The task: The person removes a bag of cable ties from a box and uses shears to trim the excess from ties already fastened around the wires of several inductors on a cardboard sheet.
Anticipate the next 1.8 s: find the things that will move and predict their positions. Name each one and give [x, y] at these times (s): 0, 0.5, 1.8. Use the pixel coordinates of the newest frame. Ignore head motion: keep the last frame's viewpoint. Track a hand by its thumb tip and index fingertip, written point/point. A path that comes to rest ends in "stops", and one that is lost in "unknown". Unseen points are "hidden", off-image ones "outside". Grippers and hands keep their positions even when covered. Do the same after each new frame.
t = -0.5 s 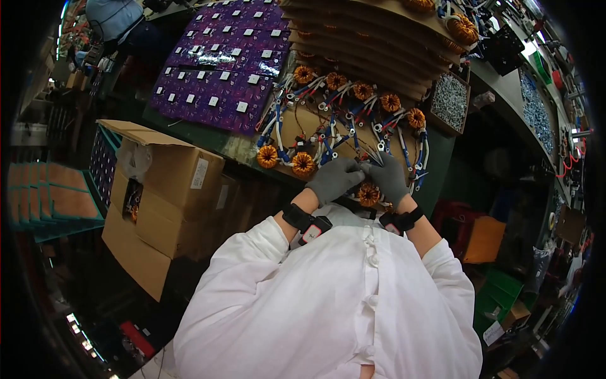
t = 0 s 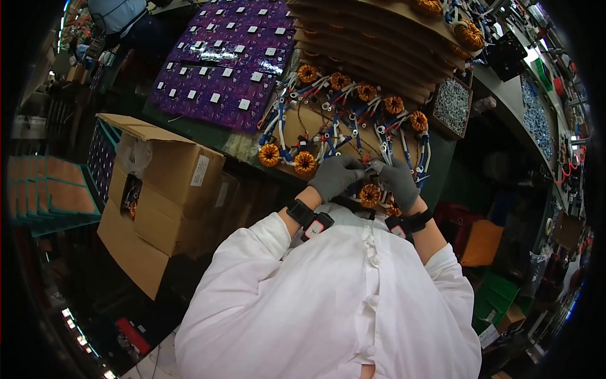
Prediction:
small metal shears: [371, 169] [370, 162] [345, 126]
left hand: [362, 175]/[358, 171] [370, 168]/[364, 154] [326, 137]/[319, 131]
right hand: [376, 162]/[371, 165] [374, 162]/[372, 159] [345, 129]/[341, 131]

